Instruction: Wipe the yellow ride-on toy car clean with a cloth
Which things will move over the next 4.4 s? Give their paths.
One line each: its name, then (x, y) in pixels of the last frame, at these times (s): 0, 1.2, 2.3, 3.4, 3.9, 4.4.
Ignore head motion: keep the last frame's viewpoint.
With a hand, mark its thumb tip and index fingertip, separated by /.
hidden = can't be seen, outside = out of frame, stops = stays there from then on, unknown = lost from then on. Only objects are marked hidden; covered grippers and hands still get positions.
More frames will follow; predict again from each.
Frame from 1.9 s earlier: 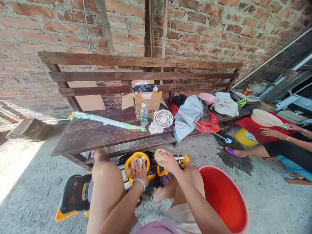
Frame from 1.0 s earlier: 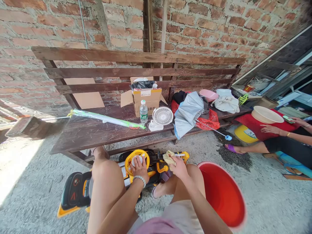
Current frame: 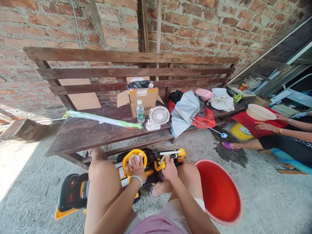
beige cleaning cloth: (165, 162) (163, 157) hidden (182, 151) (182, 153) (186, 151)

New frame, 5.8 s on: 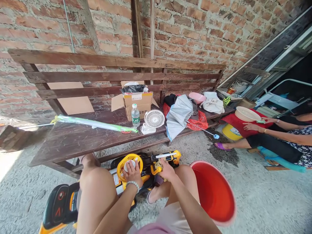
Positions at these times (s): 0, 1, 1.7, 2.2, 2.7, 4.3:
beige cleaning cloth: (160, 166) (170, 168) (169, 167) (170, 167) (158, 158) hidden
right hand: (161, 174)/(160, 159) (166, 167)/(166, 162) (169, 164)/(172, 157) (172, 165)/(172, 158) (161, 165)/(157, 157) unknown

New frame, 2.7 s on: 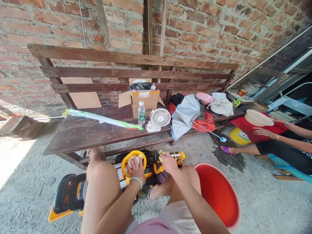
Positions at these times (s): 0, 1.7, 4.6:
beige cleaning cloth: (161, 156) hidden (181, 155)

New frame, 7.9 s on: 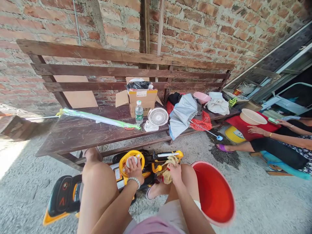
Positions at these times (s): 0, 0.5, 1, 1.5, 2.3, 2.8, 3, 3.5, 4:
beige cleaning cloth: (170, 168) (169, 168) (169, 168) (169, 166) (170, 164) (159, 181) (167, 167) (156, 152) (153, 151)

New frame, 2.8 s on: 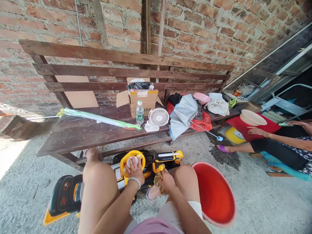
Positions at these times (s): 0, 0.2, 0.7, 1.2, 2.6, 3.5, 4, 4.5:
beige cleaning cloth: (159, 181) (167, 167) (157, 152) (154, 150) (177, 157) (170, 152) (161, 152) (165, 148)
left hand: (141, 178)/(138, 158) (142, 178)/(138, 158) (141, 177)/(138, 158) (142, 177)/(139, 158) (151, 168)/(154, 154) (153, 168)/(156, 154) (153, 169)/(156, 156) (151, 167)/(151, 152)
right hand: (161, 177)/(159, 169) (167, 163)/(166, 159) (157, 153)/(156, 152) (155, 152)/(154, 149) (175, 152)/(174, 153) (169, 153)/(170, 153) (162, 155)/(163, 155) (166, 149)/(166, 149)

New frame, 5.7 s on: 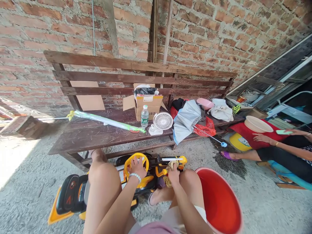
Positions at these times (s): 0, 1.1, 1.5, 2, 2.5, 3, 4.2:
beige cleaning cloth: hidden (164, 176) (171, 173) (171, 173) (172, 170) (163, 172) (165, 174)

